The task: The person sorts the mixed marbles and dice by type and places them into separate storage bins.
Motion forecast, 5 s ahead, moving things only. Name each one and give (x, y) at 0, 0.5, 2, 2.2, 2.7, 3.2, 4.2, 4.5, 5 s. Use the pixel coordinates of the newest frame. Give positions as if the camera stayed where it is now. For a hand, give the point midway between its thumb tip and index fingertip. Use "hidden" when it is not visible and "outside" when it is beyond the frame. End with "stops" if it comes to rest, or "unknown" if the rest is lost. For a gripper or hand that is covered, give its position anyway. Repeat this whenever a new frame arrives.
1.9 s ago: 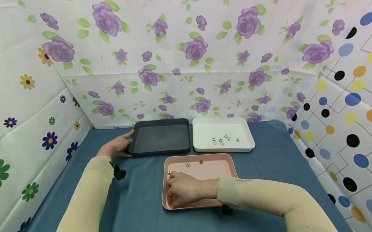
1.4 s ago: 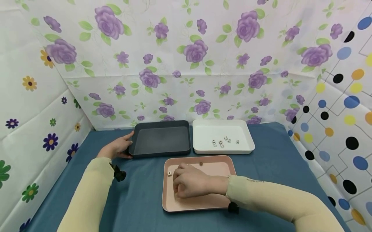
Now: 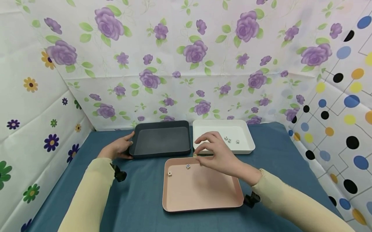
yellow-green marble: (195, 155) (200, 146) (195, 128) (194, 126) (191, 125) (190, 129) (188, 136) (186, 138) (186, 149)
right hand: (194, 156) (198, 146) (193, 127) (193, 125) (191, 125) (188, 130) (187, 136) stops

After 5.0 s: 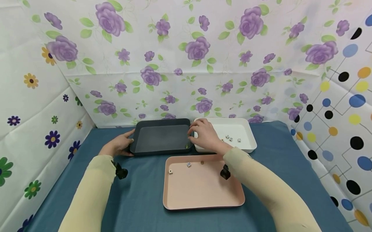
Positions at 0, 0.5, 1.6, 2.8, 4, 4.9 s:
right hand: (187, 136) (190, 133) (201, 129) (197, 148) (200, 160) (195, 158)

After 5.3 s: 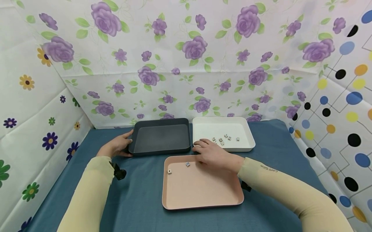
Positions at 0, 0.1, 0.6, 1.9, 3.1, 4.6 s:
brown marble: hidden hidden hidden (200, 136) (197, 124) (189, 123)
right hand: (194, 158) (195, 159) (196, 160) (199, 137) (195, 124) (187, 123)

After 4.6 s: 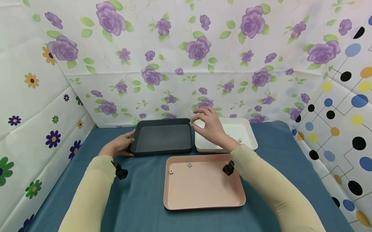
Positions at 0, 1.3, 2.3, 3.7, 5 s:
brown marble: (191, 123) (188, 135) (189, 141) stops
right hand: (190, 123) (186, 134) (187, 133) (185, 140) (186, 157)

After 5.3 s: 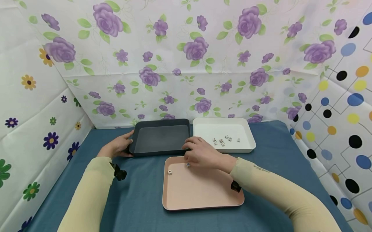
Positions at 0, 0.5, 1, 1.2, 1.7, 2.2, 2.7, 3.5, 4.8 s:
white die: (188, 166) (188, 165) (188, 166) (189, 167) (190, 169) (189, 166) (190, 159) (193, 144) (208, 129)
right hand: (185, 161) (186, 162) (186, 162) (187, 164) (188, 165) (188, 164) (188, 158) (194, 143) (208, 129)

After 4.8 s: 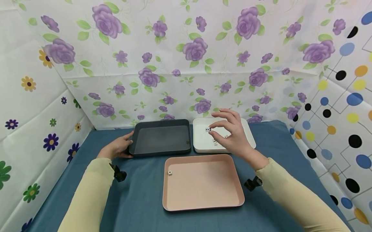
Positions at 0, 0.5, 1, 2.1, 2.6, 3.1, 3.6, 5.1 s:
white die: (208, 130) (221, 121) (231, 122) (235, 141) (234, 143) (234, 143) (234, 143) hidden
right hand: (208, 129) (220, 122) (230, 123) (233, 140) (232, 141) (232, 137) (230, 130) (194, 132)

